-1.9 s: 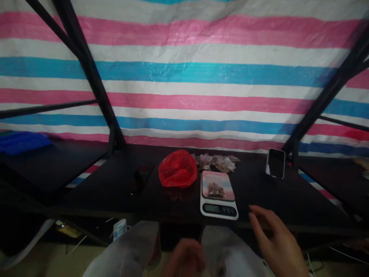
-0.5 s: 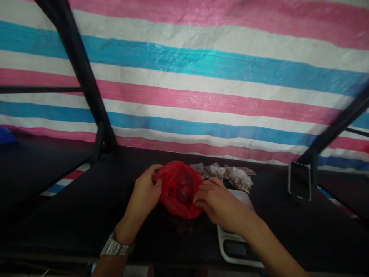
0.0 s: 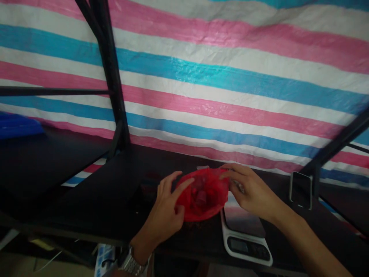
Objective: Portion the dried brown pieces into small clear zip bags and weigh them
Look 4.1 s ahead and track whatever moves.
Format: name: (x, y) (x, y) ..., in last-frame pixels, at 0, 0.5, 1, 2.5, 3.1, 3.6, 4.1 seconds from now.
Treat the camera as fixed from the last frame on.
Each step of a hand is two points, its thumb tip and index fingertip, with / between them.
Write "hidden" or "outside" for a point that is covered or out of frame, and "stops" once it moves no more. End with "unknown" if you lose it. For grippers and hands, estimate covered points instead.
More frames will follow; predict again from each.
red plastic bag of dried brown pieces: (202, 195) (198, 196) (196, 201) (196, 200) (196, 200) (183, 195) (202, 194)
left hand: (173, 202)/(190, 179) (170, 200)/(185, 196) (174, 189)/(180, 180) (152, 190)/(143, 171) (97, 186)/(96, 178) (122, 192)/(127, 185) (192, 206)/(199, 205)
right hand: (229, 180)/(217, 180) (207, 193)/(209, 195) (195, 186)/(194, 193) (173, 203)/(167, 210) (142, 193)/(143, 198) (180, 177)/(175, 179) (206, 208)/(203, 207)

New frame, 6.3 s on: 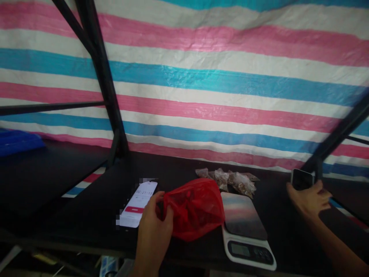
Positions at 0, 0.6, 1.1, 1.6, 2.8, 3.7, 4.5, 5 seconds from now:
red plastic bag of dried brown pieces: (193, 209) (189, 207) (188, 191) (199, 206) (192, 201) (189, 204) (194, 208) (194, 208)
small clear zip bag: (243, 184) (243, 184) (243, 184) (243, 184) (243, 184) (243, 184) (243, 184) (225, 180)
left hand: (168, 203)/(164, 193) (159, 198)/(173, 193) (153, 196)/(164, 192) (193, 226)/(201, 212) (175, 209)/(190, 207) (169, 202)/(184, 189) (230, 206)/(243, 207) (224, 173)/(224, 177)
right hand: (286, 176)/(307, 168) (207, 210)/(196, 208) (220, 195)/(205, 196) (195, 214)/(179, 207) (196, 211)/(182, 202) (198, 200)/(190, 195) (252, 174)/(250, 177) unknown

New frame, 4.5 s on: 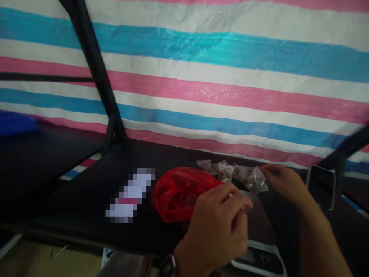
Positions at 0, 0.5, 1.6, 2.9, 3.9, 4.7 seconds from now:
small clear zip bag: (254, 179) (225, 170) (195, 165) (197, 172) (198, 175) (194, 179)
small clear plastic cup: (191, 200) (191, 200) (191, 200) hidden (279, 214) (279, 214)
left hand: (236, 206)/(254, 210) (231, 166)/(230, 171) (191, 154)/(197, 162) (200, 184)/(203, 164) (195, 170)/(198, 170) (192, 173)/(201, 172)

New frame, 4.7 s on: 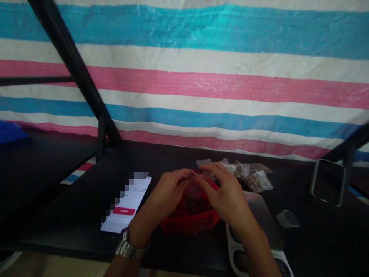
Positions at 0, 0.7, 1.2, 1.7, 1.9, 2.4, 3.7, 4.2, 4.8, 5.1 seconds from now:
small clear zip bag: (194, 187) (314, 220) (320, 226) stops
small clear zip bag: (259, 182) (259, 182) (259, 182) (261, 174) (264, 170) (217, 178) (191, 184) (196, 181) (189, 178) (191, 178)
left hand: (192, 178)/(201, 177) (186, 167)/(188, 166) unknown
right hand: (201, 176)/(198, 169) (338, 217)/(341, 219) (272, 182)/(270, 184) (261, 175)/(260, 177) (268, 166)/(263, 169) (218, 180)/(219, 190) (205, 166)/(195, 168) (199, 182)/(194, 167) (193, 182)/(189, 164) (194, 180)/(190, 168)

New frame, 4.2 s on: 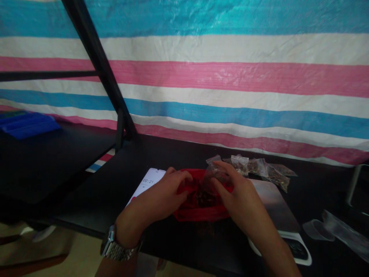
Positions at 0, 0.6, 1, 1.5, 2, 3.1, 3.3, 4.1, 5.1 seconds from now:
small clear zip bag: (215, 178) (208, 174) (211, 174) (361, 184) (351, 229) (349, 225) stops
small clear zip bag: (257, 167) (257, 167) (257, 167) (257, 167) (257, 167) (256, 148) (224, 160) (220, 173) (219, 172)
left hand: (184, 191)/(193, 187) (201, 174)/(207, 176) (202, 171)/(209, 173) (199, 163)/(198, 160) (206, 164)/(206, 164) (211, 163)/(214, 164) (228, 166)/(227, 170) (220, 176)/(220, 185) (217, 177)/(214, 186)
right hand: (215, 179)/(210, 163) (210, 179)/(206, 160) (211, 177)/(206, 164) (363, 182)/(367, 178) (350, 204)/(361, 200) (249, 151)/(266, 143) (224, 165)/(239, 156) (222, 176)/(233, 172) (226, 174)/(226, 169)

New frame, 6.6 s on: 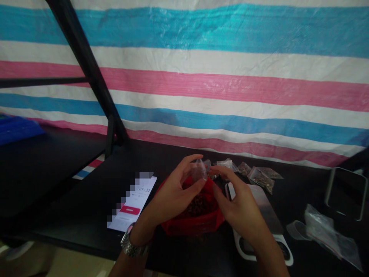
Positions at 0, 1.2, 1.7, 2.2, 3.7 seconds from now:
small clear zip bag: (199, 171) (198, 179) (272, 206) (319, 224) (319, 223)
small clear zip bag: (262, 179) (262, 179) (262, 179) (262, 179) (197, 181)
left hand: (207, 180)/(204, 157) (192, 183)/(204, 157) (182, 172)/(184, 155) (192, 171)/(192, 154) (207, 174)/(194, 183)
right hand: (215, 185)/(208, 170) (204, 187)/(196, 170) unknown

